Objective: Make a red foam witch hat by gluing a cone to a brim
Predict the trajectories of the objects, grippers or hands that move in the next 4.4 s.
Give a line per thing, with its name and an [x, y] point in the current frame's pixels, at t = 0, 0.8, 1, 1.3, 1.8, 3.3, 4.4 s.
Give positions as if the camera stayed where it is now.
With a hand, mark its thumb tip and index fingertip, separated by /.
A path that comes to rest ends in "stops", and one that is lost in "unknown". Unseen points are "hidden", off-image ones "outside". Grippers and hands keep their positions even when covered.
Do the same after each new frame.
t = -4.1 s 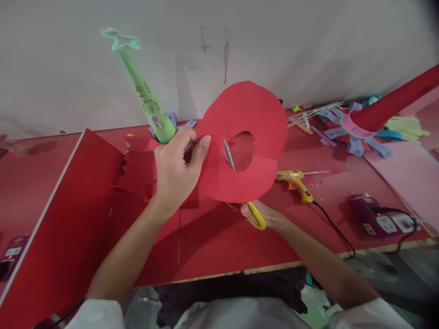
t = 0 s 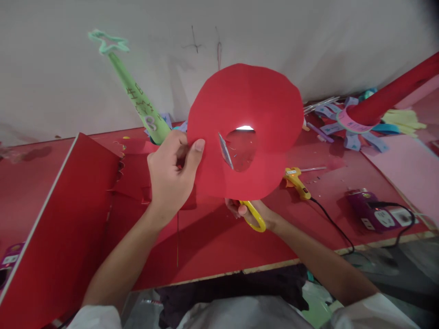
red foam ring (hat brim): [244, 119] [249, 110] [240, 113] [232, 114] [236, 101] [200, 147] [186, 119]
yellow-handled scissors: [248, 205] [245, 199] [246, 201] [244, 199] [246, 196] [240, 204] [224, 199]
left hand: [204, 138]/[184, 163] [207, 142]/[198, 158] [203, 137]/[192, 155] [203, 138]/[193, 152] [208, 141]/[204, 147] [198, 135]/[188, 153] [169, 134]/[164, 112]
right hand: [241, 212]/[233, 208] [240, 207]/[231, 204] [239, 209]/[232, 204] [240, 210]/[231, 207] [241, 208]/[234, 203] [234, 212]/[234, 211] [218, 200]/[227, 195]

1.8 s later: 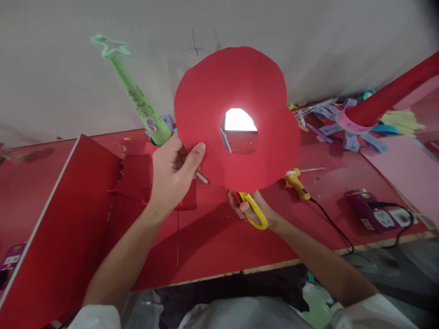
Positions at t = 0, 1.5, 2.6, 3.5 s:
red foam ring (hat brim): [235, 103] [200, 148] [187, 120] [186, 138]
yellow-handled scissors: [246, 196] [240, 204] [224, 200] [234, 195]
left hand: [208, 142]/[204, 148] [198, 137]/[188, 154] [170, 135]/[165, 114] [163, 130]/[162, 120]
right hand: [241, 208]/[234, 203] [234, 213]/[233, 211] [218, 200]/[227, 195] [222, 192]/[233, 191]

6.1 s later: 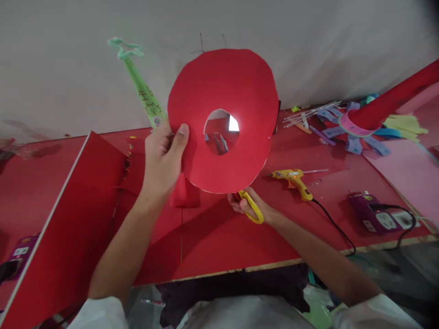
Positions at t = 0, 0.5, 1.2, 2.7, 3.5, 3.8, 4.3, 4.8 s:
red foam ring (hat brim): [223, 104] [208, 147] [219, 155] [219, 145] [213, 149] [214, 150] [216, 148] [225, 153]
yellow-handled scissors: [244, 194] [240, 195] [250, 205] [248, 196] [245, 200] [246, 200] [246, 198] [241, 194]
left hand: [187, 123]/[192, 129] [203, 133]/[191, 147] [222, 147]/[198, 157] [222, 148]/[216, 144] [210, 142]/[204, 149] [212, 141]/[207, 149] [214, 144]/[208, 154] [218, 146]/[208, 159]

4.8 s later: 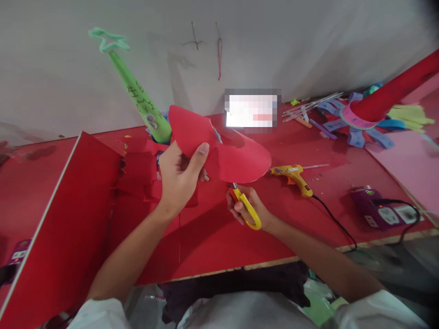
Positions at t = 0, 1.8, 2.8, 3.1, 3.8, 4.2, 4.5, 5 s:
red foam ring (hat brim): [218, 151] [182, 144] [206, 121] [205, 119] [205, 116] stops
yellow-handled scissors: [238, 193] [221, 196] [235, 182] [239, 180] [242, 177] [242, 178] stops
left hand: [210, 144]/[200, 158] [175, 128]/[164, 128] [177, 127]/[166, 134] [177, 126]/[164, 135] [180, 124]/[166, 133] stops
right hand: [234, 205]/[232, 205] [209, 210]/[227, 207] [223, 187]/[236, 190] [225, 188]/[238, 192] [238, 182]/[239, 196] [237, 185]/[239, 198] stops

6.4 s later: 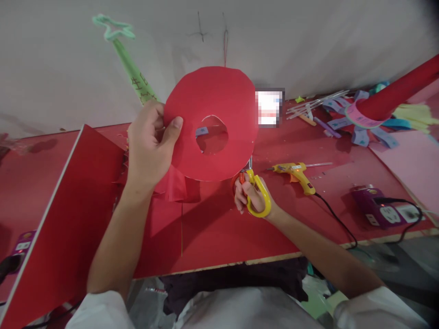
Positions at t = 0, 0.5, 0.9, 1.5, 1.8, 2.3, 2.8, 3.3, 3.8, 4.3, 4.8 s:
red foam ring (hat brim): [212, 110] [213, 111] [216, 110] [214, 107] [215, 109] [214, 109] [218, 111] [216, 108] [222, 114] [219, 117] [216, 124]
yellow-handled scissors: [250, 173] [247, 178] [242, 184] [238, 186] [239, 187] [248, 181] [251, 179] [250, 179] [238, 191] [236, 198] [238, 205]
left hand: [188, 117]/[172, 128] [191, 118]/[174, 129] [189, 118]/[173, 132] [181, 114]/[168, 129] [180, 117]/[170, 125] [179, 116]/[174, 122] [183, 120]/[175, 125] [180, 117]/[173, 122] [185, 120]/[175, 134] [188, 119]/[173, 135] [181, 116]/[173, 138]
right hand: [241, 182]/[242, 191] [238, 186]/[239, 193] [231, 195]/[239, 199] [226, 201]/[236, 199] [226, 199]/[236, 198] [239, 192]/[242, 197] [239, 189]/[242, 193] [239, 187]/[242, 194] [237, 206]/[229, 201] [234, 212]/[226, 205] [233, 219]/[229, 211]

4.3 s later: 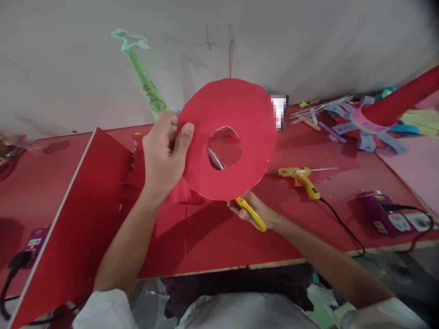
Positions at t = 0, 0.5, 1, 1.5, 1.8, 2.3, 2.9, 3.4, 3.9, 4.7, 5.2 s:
red foam ring (hat brim): [226, 122] [224, 129] [226, 134] [228, 138] [232, 135] [234, 127] [234, 111] [238, 104] [234, 107] [215, 90] [208, 147]
yellow-handled scissors: [240, 201] [242, 207] [243, 208] [246, 210] [248, 209] [247, 207] [245, 197] [243, 193] [243, 192] [237, 183] [273, 168]
left hand: [197, 124]/[181, 138] [191, 121]/[182, 142] [197, 127]/[185, 144] [202, 129]/[192, 146] [200, 128]/[190, 148] [200, 126]/[190, 141] [203, 127]/[185, 142] [203, 130]/[189, 145] [205, 130]/[188, 145] [179, 117]/[166, 128] [196, 128]/[192, 136]
right hand: [239, 215]/[230, 207] [238, 221]/[233, 214] [242, 223]/[231, 214] [240, 222]/[236, 215] [241, 221]/[234, 213] [242, 218]/[234, 209] [243, 211]/[237, 210] [245, 208]/[240, 209] [244, 207]/[241, 209] [235, 194]/[237, 199] [259, 178]/[250, 179]

